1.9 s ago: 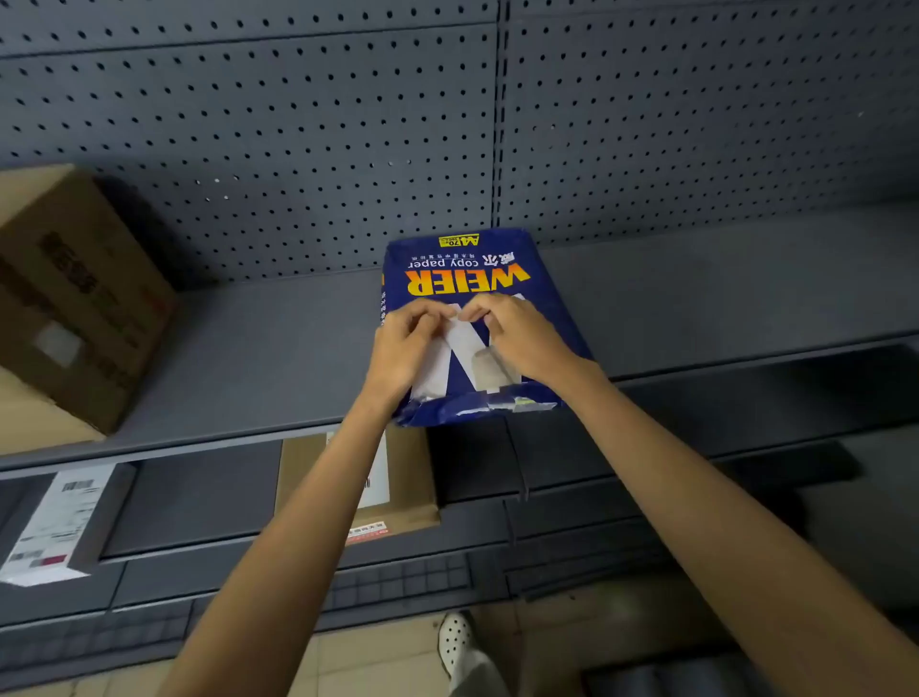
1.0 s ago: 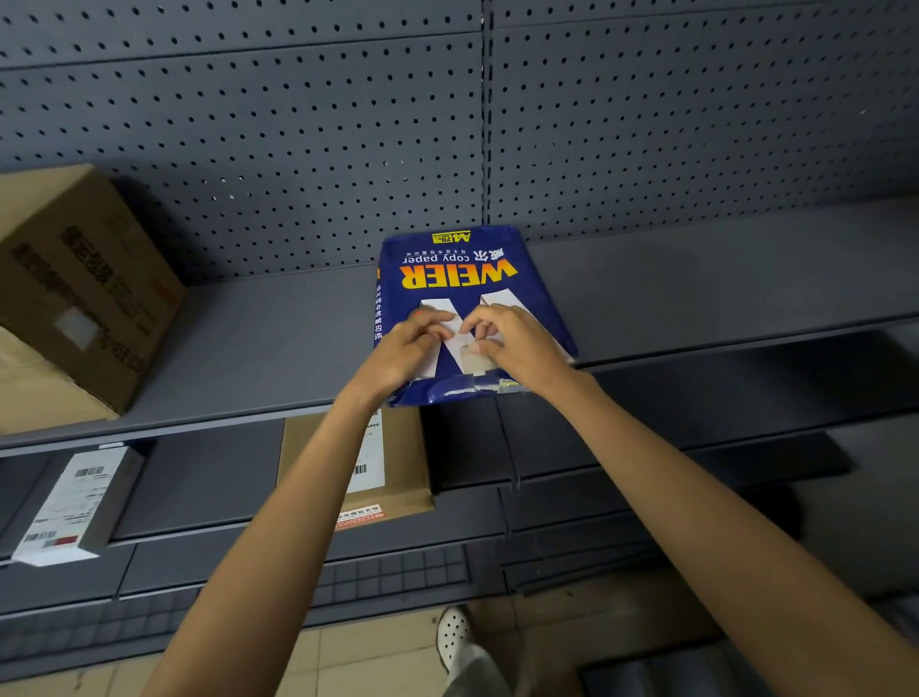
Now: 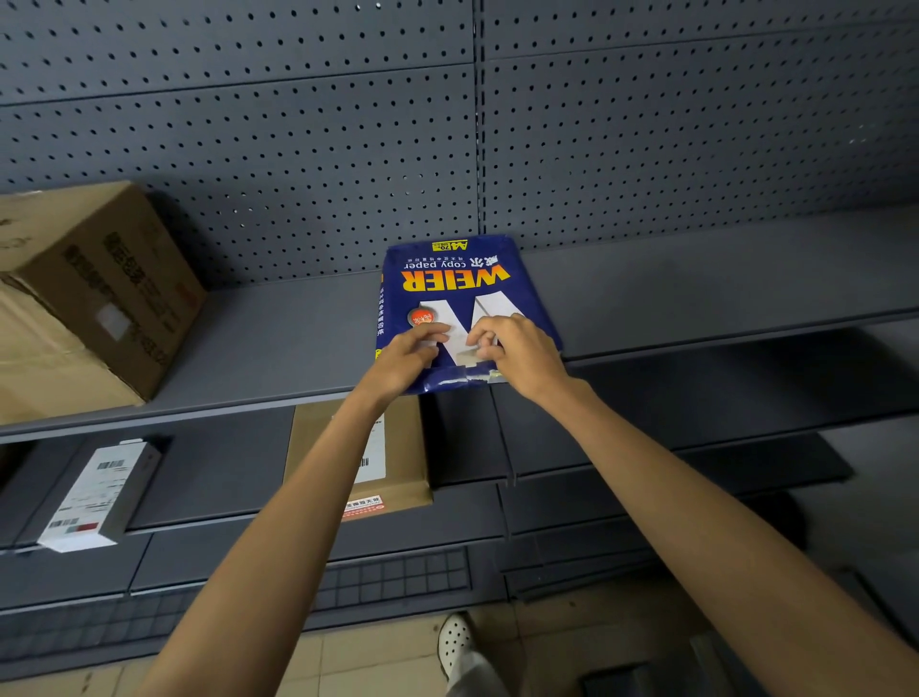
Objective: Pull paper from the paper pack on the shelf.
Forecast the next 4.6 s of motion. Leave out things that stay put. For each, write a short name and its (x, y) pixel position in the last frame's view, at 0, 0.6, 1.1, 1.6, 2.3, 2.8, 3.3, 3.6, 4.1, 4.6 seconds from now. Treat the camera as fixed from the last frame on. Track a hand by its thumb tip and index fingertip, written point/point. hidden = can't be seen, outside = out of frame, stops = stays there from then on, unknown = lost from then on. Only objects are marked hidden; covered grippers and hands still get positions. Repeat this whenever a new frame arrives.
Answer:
left hand: (429, 344)/(448, 330) (429, 346)/(445, 331) (460, 369)/(446, 336) (445, 396)/(448, 354) (414, 352)/(415, 336) (448, 373)/(450, 358) (454, 378)/(446, 356) (449, 370)/(444, 354) (439, 354)/(446, 354) (440, 358)/(449, 352)
right hand: (482, 347)/(472, 343) (491, 363)/(479, 354) (490, 333)/(482, 326) (493, 400)/(480, 352) (531, 346)/(514, 354) (490, 375)/(480, 351) (488, 372)/(483, 354) (485, 373)/(482, 354) (482, 366)/(476, 354) (489, 354)/(487, 350)

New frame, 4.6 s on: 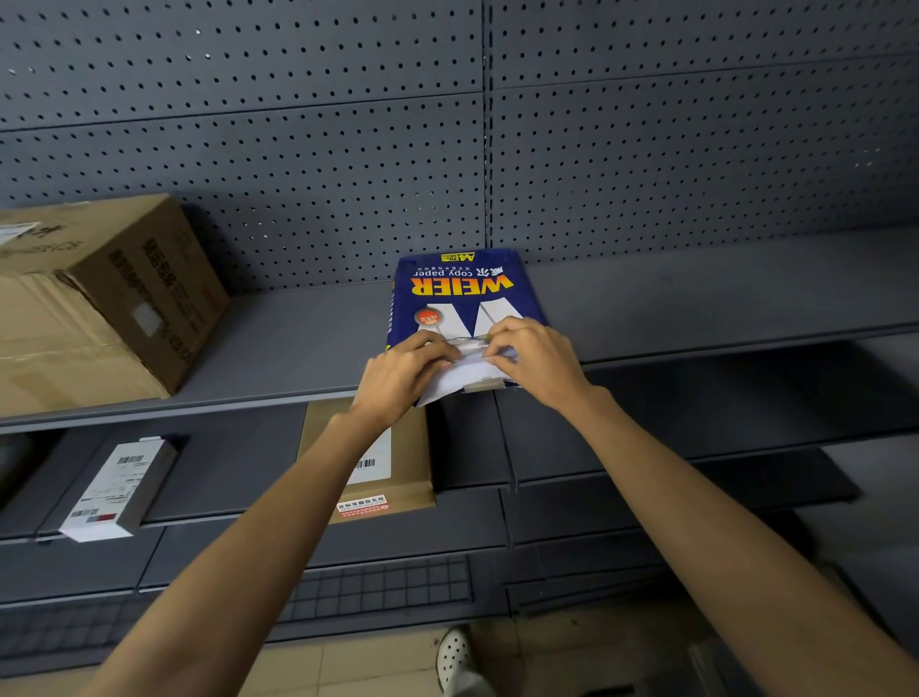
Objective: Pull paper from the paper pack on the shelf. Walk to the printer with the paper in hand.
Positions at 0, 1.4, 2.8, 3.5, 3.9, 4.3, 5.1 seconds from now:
white paper sheets: (468, 371) (461, 415) (431, 527) (193, 691) outside outside hidden
left hand: (445, 358)/(453, 353) (420, 431)/(384, 379) (341, 592)/(352, 561) outside outside outside unknown
right hand: (491, 356)/(490, 353) (499, 451)/(501, 449) (501, 553)/(513, 544) (316, 661)/(318, 647) outside outside unknown

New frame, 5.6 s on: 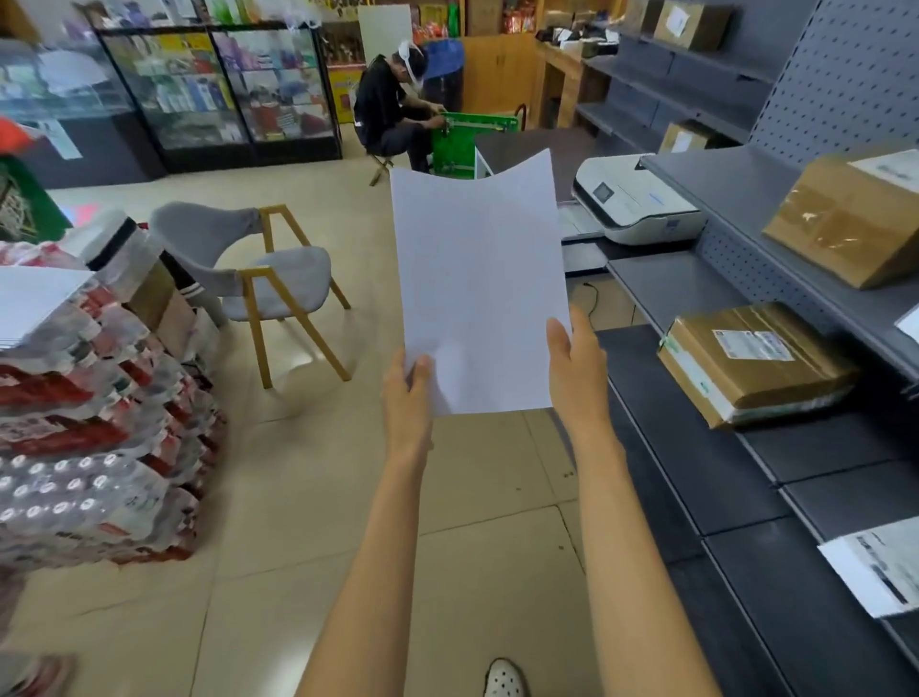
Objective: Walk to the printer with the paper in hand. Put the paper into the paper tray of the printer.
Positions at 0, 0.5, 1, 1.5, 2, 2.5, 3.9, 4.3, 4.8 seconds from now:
white paper sheets: (481, 292) (421, 222) (351, 155) (371, 142) (418, 104) (460, 80) (507, 130) (523, 166) (526, 205)
left hand: (426, 360)/(435, 340) (381, 277)/(392, 253) (318, 200)/(322, 185) (343, 177)/(349, 161) (390, 133)/(396, 129) (432, 106)/(440, 100) (480, 134)/(487, 135) (499, 160)/(506, 160) (503, 195)/(510, 202)
right hand: (554, 319)/(544, 317) (478, 240)/(470, 237) (394, 167)/(398, 159) (407, 151)/(410, 151) (448, 111)/(448, 107) (483, 88)/(485, 90) (515, 145)/(516, 148) (530, 179)/(537, 187) (529, 216)/(534, 225)

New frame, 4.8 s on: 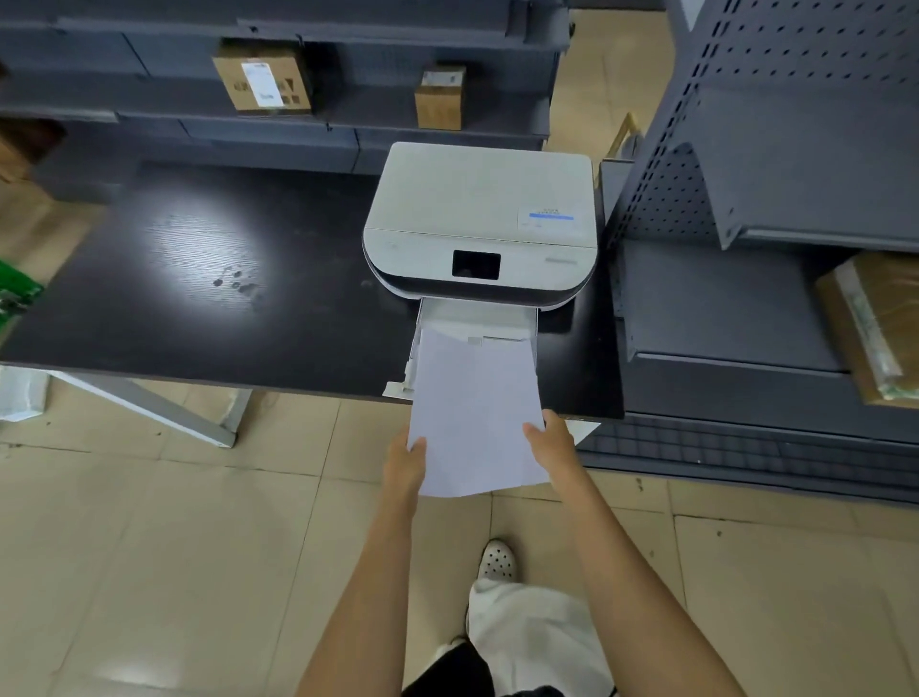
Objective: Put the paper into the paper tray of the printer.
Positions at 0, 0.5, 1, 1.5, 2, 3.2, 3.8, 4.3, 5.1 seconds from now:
white paper sheets: (477, 412) (472, 415) (472, 390) (469, 360) (467, 360) (476, 342) (478, 347) stops
left hand: (420, 442)/(427, 430) (410, 457)/(408, 431) (410, 419)/(411, 397) (410, 372)/(411, 353) (410, 376)/(405, 342) (430, 317)/(409, 307) (421, 315)/(409, 304) (420, 322)/(414, 321) (409, 323)/(410, 334)
right hand: (530, 426)/(531, 420) (521, 446)/(526, 446) (522, 417)/(525, 419) (527, 375)/(522, 379) (525, 384)/(538, 360) (525, 329)/(534, 323) (539, 320)/(544, 323) (536, 328)/(543, 337) (540, 330)/(541, 342)

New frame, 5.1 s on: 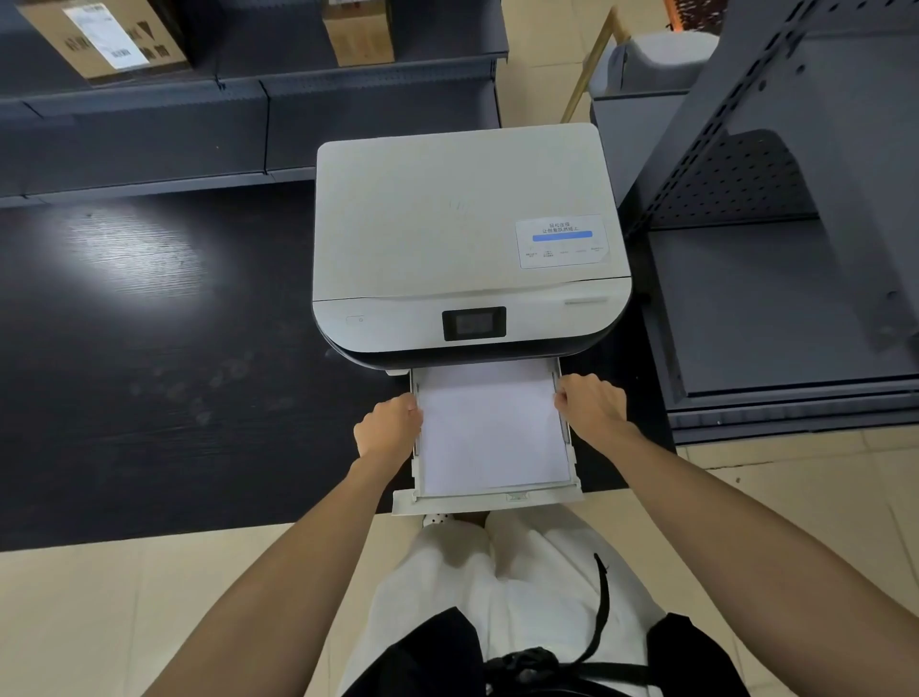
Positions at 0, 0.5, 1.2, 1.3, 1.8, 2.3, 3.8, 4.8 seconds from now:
white paper sheets: (491, 427) (491, 427) (483, 424) (482, 426) (485, 424) (486, 423) (475, 392) hidden
white printer paper tray: (491, 435) (491, 435) (483, 435) (483, 436) (485, 435) (486, 431) (475, 399) (471, 366)
left hand: (402, 412)/(406, 423) (408, 413)/(409, 422) (423, 457)/(427, 442) (421, 466)/(429, 441) (449, 522)/(444, 469) (437, 502)/(447, 459) (429, 427)/(452, 359) (401, 375)/(446, 305)
right hand: (568, 389)/(570, 404) (568, 390)/(567, 402) (539, 452)/(531, 432) (534, 461)/(528, 437) (509, 508)/(515, 461) (538, 496)/(516, 453) (527, 418)/(492, 362) (526, 379)/(481, 296)

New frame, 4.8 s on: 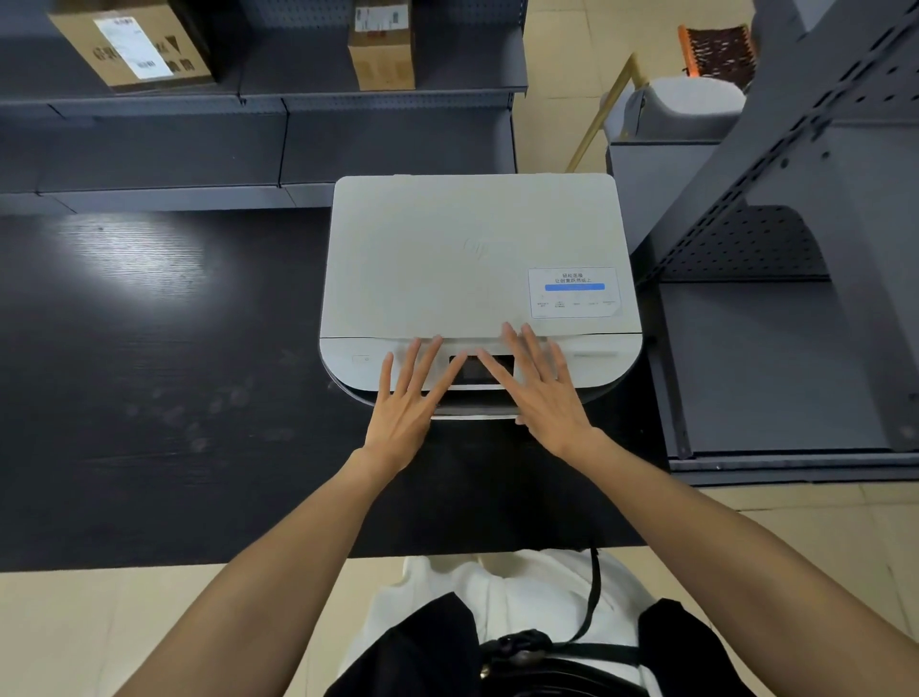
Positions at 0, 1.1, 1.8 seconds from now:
left hand: (403, 415)/(454, 350) (419, 415)/(450, 340) (447, 386)/(455, 324)
right hand: (530, 427)/(490, 343) (528, 416)/(489, 336) (502, 404)/(503, 331)

